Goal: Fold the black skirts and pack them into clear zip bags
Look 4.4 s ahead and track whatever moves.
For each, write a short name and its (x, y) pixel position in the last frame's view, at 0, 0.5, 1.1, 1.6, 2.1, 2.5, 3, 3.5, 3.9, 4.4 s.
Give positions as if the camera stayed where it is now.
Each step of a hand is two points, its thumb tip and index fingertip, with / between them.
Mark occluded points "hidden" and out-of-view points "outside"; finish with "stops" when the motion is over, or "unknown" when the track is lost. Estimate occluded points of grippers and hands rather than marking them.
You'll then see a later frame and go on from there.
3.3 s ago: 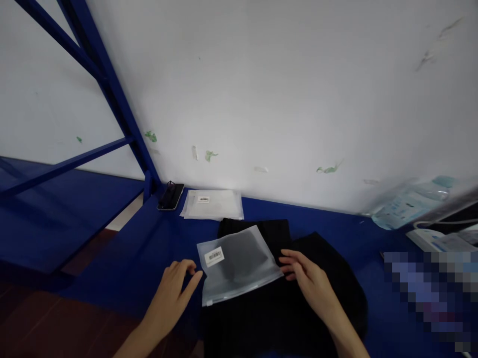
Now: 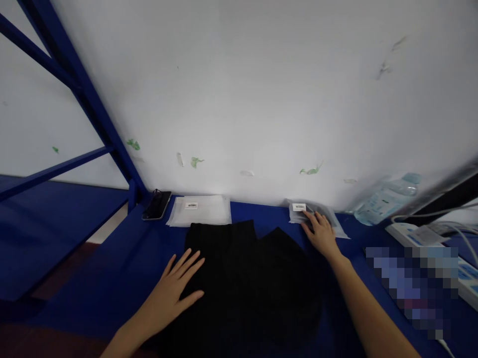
black skirt: (235, 285) (235, 285) (231, 289) (234, 294) (236, 295) (238, 297) (241, 298) (240, 290) stops
left hand: (201, 288)/(206, 258) (194, 230)/(195, 223) (186, 232)/(190, 230) (181, 278)/(186, 275) (187, 311)/(197, 282) outside/(197, 306) (175, 306)/(184, 301) (189, 248)/(187, 240) (190, 249)/(189, 247) (188, 251)/(189, 244)
right hand: (301, 222)/(303, 212) (262, 222)/(261, 216) (253, 227)/(249, 226) (276, 241)/(268, 238) (281, 242)/(278, 239) (291, 285)/(288, 276) (307, 296)/(300, 289) (292, 247)/(296, 250) (306, 261)/(309, 265) (310, 253)/(315, 257)

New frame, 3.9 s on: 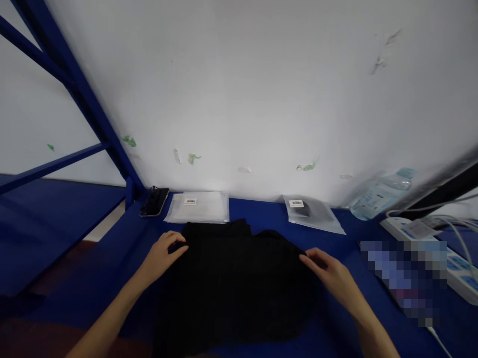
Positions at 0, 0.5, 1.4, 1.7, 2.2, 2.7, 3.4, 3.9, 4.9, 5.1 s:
black skirt: (238, 286) (238, 286) (226, 284) (228, 285) (235, 283) (214, 271) (225, 258) stops
clear zip bag with barcode label: (197, 207) (197, 207) (197, 207) (197, 207) (197, 207) (197, 207) (197, 207) (198, 207) (205, 229) (204, 230)
left hand: (187, 244)/(186, 243) (186, 247)/(186, 240) (183, 253)/(186, 241) (189, 255)/(192, 243) (201, 254)/(202, 242) (202, 253)/(201, 249) (188, 217)/(190, 214) (194, 213)/(195, 212) (210, 255)/(215, 254) (207, 251)/(211, 254)
right hand: (301, 254)/(304, 259) (305, 246)/(311, 251) (258, 253)/(264, 255) (263, 255)/(268, 261) (276, 255)/(281, 258) (221, 253)/(229, 245) (237, 261)/(244, 266) (228, 263)/(236, 263) (229, 250)/(228, 238) (223, 255)/(224, 249)

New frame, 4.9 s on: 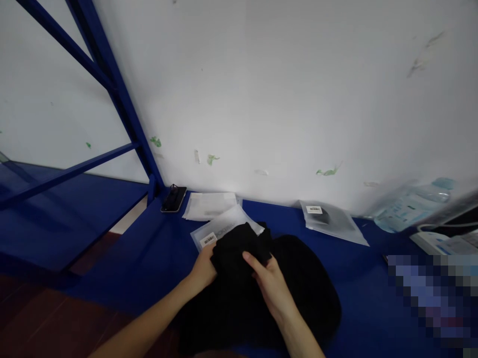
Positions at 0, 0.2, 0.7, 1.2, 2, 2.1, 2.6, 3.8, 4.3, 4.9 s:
clear zip bag with barcode label: (223, 228) (222, 228) (221, 229) (225, 247) (230, 252) (231, 260) (220, 265) (234, 276) (249, 269) (329, 213)
left hand: (227, 253)/(232, 253) (225, 249)/(228, 252) (224, 253)/(229, 257) (239, 258)/(242, 265) (231, 255)/(237, 259) (224, 248)/(231, 254) (254, 263)/(259, 265) (216, 289)/(231, 265) (213, 284)/(222, 256) (204, 279)/(209, 254)
right hand: (249, 250)/(246, 238) (241, 254)/(241, 248) (245, 250)/(243, 246) (245, 246)/(243, 242) (271, 255)/(265, 242) (266, 254)/(258, 248) (264, 262)/(254, 258) (261, 254)/(263, 263) (260, 253)/(261, 255) (336, 209)/(339, 203)

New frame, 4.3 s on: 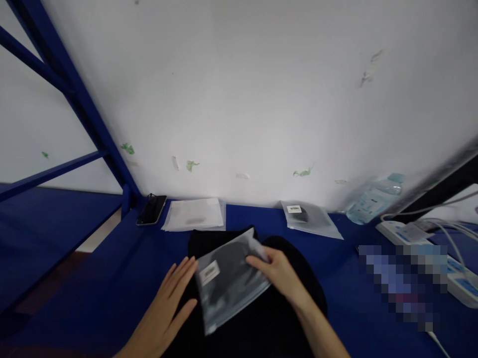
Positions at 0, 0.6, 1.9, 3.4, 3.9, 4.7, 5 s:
clear zip bag with barcode label: (232, 278) (308, 212) (312, 216) stops
black skirt: (250, 323) (250, 323) (237, 293) (247, 303) (245, 294) (246, 290) (244, 288)
left hand: (195, 299)/(204, 268) (187, 294)/(192, 266) (195, 239)/(198, 238) (187, 351)/(198, 324) unknown
right hand: (243, 259)/(245, 260) (314, 207)/(316, 201) (253, 229)/(249, 229) (312, 323)/(309, 307) (318, 323)/(308, 310) (295, 252)/(303, 263) (301, 262)/(302, 259)

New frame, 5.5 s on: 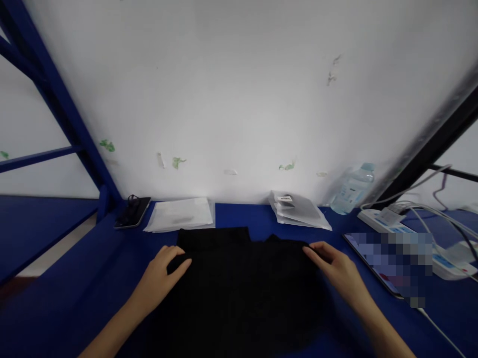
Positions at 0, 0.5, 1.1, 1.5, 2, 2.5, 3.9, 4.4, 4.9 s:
black skirt: (240, 291) (225, 293) (217, 291) (228, 289) (216, 288) (206, 282) (237, 269) (248, 281) (225, 283)
clear zip bag with barcode label: (180, 214) (180, 214) (180, 214) (180, 214) (180, 214) (180, 214) (192, 226) (196, 260) (195, 256)
left hand: (188, 258)/(187, 259) (190, 260)/(189, 266) (183, 257)/(183, 268) (195, 267)/(192, 277) (197, 271)/(198, 278) (195, 270)/(197, 277) (181, 237)/(182, 243) (214, 285)/(212, 293) (204, 271)/(205, 280)
right hand: (302, 250)/(305, 254) (263, 236)/(265, 240) (252, 255)/(261, 256) (265, 254)/(271, 257) (238, 256)/(240, 250) (216, 279)/(209, 263) (236, 274)/(244, 274) (249, 270)/(253, 263) (224, 278)/(223, 275)

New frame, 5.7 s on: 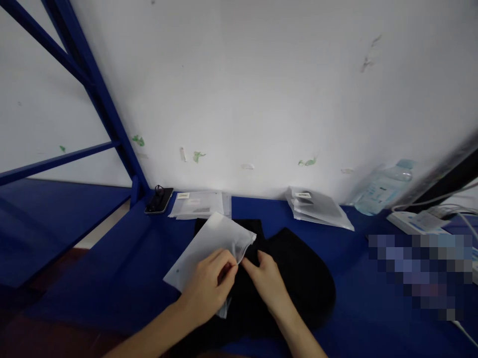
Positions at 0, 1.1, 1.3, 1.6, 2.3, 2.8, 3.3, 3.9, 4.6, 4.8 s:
clear zip bag with barcode label: (211, 258) (220, 274) (222, 275) (226, 270) (308, 218) (316, 196) (314, 201) (318, 197) stops
black skirt: (250, 303) (250, 303) (250, 303) (250, 303) (250, 303) (250, 303) (250, 303) (250, 303) (249, 277) (253, 277)
left hand: (233, 265)/(233, 276) (258, 244)/(257, 248) (259, 238)/(258, 244) (255, 219)/(254, 226) (196, 211)/(198, 208) (183, 219)/(186, 216) (184, 219)/(186, 217) (206, 230)/(206, 221) (198, 276)/(205, 271) (200, 310)/(212, 290)
right hand: (239, 257)/(236, 256) (256, 244)/(259, 255) (250, 253)/(256, 266) (223, 309)/(234, 320) (323, 220)/(318, 223) (323, 201)/(332, 205) (296, 201)/(296, 196) (270, 212)/(268, 204) (283, 254)/(281, 254) (293, 233)/(292, 231)

